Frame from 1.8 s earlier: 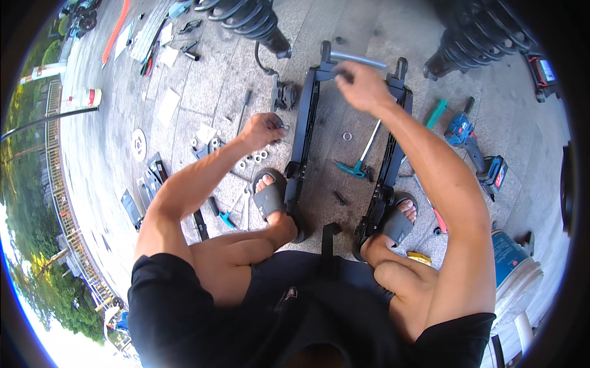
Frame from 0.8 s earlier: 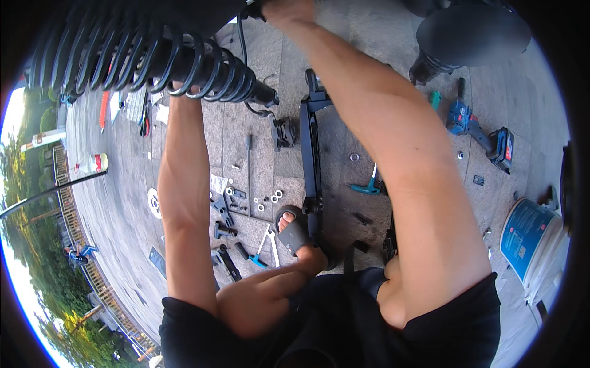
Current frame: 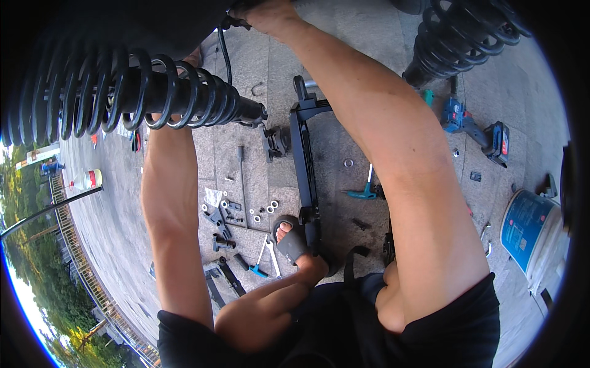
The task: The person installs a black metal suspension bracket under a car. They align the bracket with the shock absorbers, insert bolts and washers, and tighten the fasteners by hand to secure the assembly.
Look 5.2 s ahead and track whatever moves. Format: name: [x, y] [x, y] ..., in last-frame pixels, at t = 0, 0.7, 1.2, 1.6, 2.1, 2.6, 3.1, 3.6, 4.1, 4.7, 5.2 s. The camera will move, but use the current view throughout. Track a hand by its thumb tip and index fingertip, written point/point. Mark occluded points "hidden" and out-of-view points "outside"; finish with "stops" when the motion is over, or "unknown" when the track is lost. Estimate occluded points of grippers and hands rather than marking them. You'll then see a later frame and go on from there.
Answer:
black U-shaped metal suspension bracket: [341, 167] [341, 167] [341, 167] [341, 167] [352, 169] [352, 163] [344, 141] [335, 121] [333, 109] [327, 102] [325, 105]
right hand: [233, 12]/[233, 7] [240, 14]/[240, 2] [406, 156]/[418, 146] [385, 180]/[403, 163] [383, 179]/[387, 181] [391, 185]/[395, 181] [396, 167]/[400, 161] [394, 142]/[395, 136] [391, 132]/[394, 127] [383, 126]/[385, 119] [383, 126]/[385, 118]

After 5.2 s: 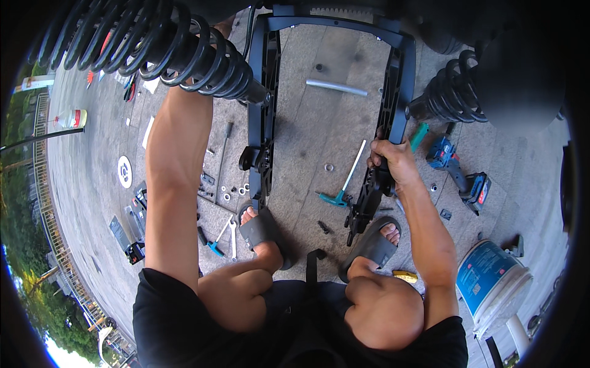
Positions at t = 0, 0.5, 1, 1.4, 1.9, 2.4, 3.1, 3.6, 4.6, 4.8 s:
black U-shaped metal suspension bracket: [327, 109] [326, 106] [320, 109] [324, 114] [319, 118] [322, 114] [328, 103] stops
right hand: [373, 143]/[377, 137] [367, 143]/[373, 136] [360, 143]/[367, 138] [361, 141]/[367, 138] [357, 142]/[364, 138] [362, 142]/[368, 139] [369, 142]/[375, 137] stops

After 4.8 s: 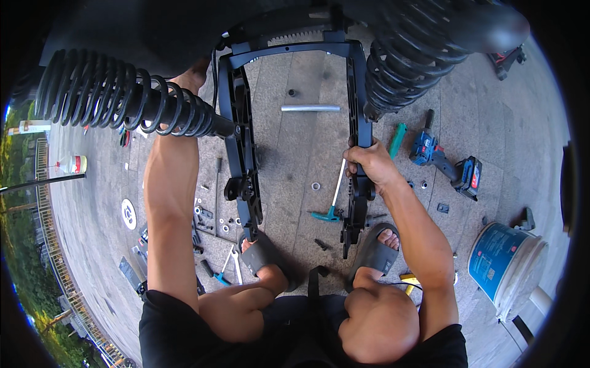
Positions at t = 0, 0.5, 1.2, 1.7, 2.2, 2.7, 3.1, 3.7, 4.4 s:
black U-shaped metal suspension bracket: [297, 129] [298, 129] [299, 133] [299, 138] [312, 145] [333, 141] [344, 134] [305, 145] [290, 133]
left hand: [189, 39]/[196, 41] [200, 46]/[201, 43] [262, 215]/[263, 211] [338, 190]/[334, 186] [345, 215]/[341, 205] [324, 259]/[328, 245] [332, 272]/[338, 263] [318, 218]/[316, 211] [313, 118]/[312, 111]
right hand: [345, 152]/[349, 147] [346, 153]/[350, 147] [346, 148]/[351, 151] [345, 140]/[351, 145] [355, 137]/[359, 141] [375, 137]/[378, 137] [377, 140]/[381, 140] [348, 130]/[355, 146] [332, 135]/[343, 142]

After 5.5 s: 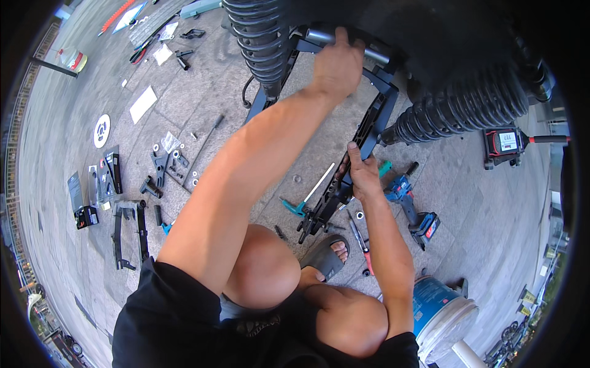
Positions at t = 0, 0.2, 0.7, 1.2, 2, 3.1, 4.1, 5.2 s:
black U-shaped metal suspension bracket: [318, 129] [318, 129] [320, 129] [320, 131] [313, 128] [300, 133] [305, 132] [310, 132]
silver metal spacer tube: [348, 47] [354, 44] [357, 40] [360, 44] [339, 36] [344, 34] [348, 37] [360, 44]
left hand: [351, 58]/[354, 48] [358, 54]/[359, 47] [362, 49]/[366, 43] [367, 53]/[373, 45] [350, 51]/[355, 37] [357, 47]/[355, 36] [345, 44]/[343, 35] [217, 21]/[227, 23]
right hand: [351, 143]/[350, 156] [351, 144]/[349, 155] [352, 144]/[349, 156] [351, 144]/[349, 158] [334, 145]/[344, 148] [338, 145]/[356, 138] [342, 153]/[356, 142] [348, 154]/[359, 145]

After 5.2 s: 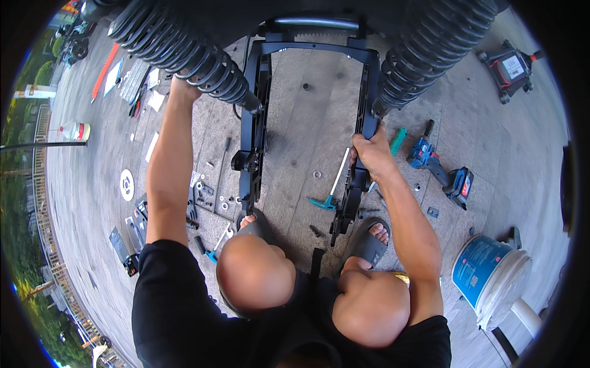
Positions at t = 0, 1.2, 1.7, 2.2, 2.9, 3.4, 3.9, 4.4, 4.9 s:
left hand: [185, 57]/[195, 55] [242, 129]/[247, 126] [319, 18]/[322, 23] [325, 16]/[333, 18] [317, 17]/[321, 14] [315, 7]/[320, 8] [320, 23]/[322, 19] [180, 71]/[193, 68] [213, 38]/[222, 37]

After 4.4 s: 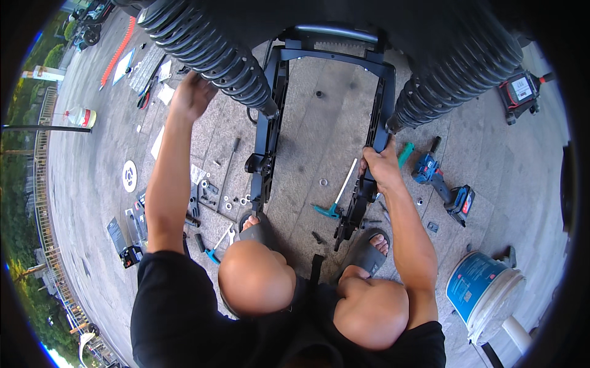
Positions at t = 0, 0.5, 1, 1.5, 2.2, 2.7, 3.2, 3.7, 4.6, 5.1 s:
black U-shaped metal suspension bracket: [323, 135] [324, 134] [320, 134] [318, 136] [319, 130] [316, 142] [335, 119] [333, 117] [327, 122] [325, 129]
left hand: [196, 68]/[210, 65] [232, 37]/[240, 36] [235, 38]/[243, 37] [220, 42]/[228, 39] [345, 40]/[342, 30] [320, 24]/[320, 23] [352, 148]/[337, 145] [355, 156]/[343, 146] [349, 160]/[339, 147] [342, 162]/[330, 144]
right hand: [363, 150]/[374, 136] [366, 149]/[375, 140] [361, 151]/[372, 138] [360, 152]/[375, 136] [358, 149]/[372, 137] [348, 149]/[369, 133] [345, 153]/[363, 135] [343, 162]/[357, 140] [395, 106]/[393, 99] [462, 100]/[463, 99]

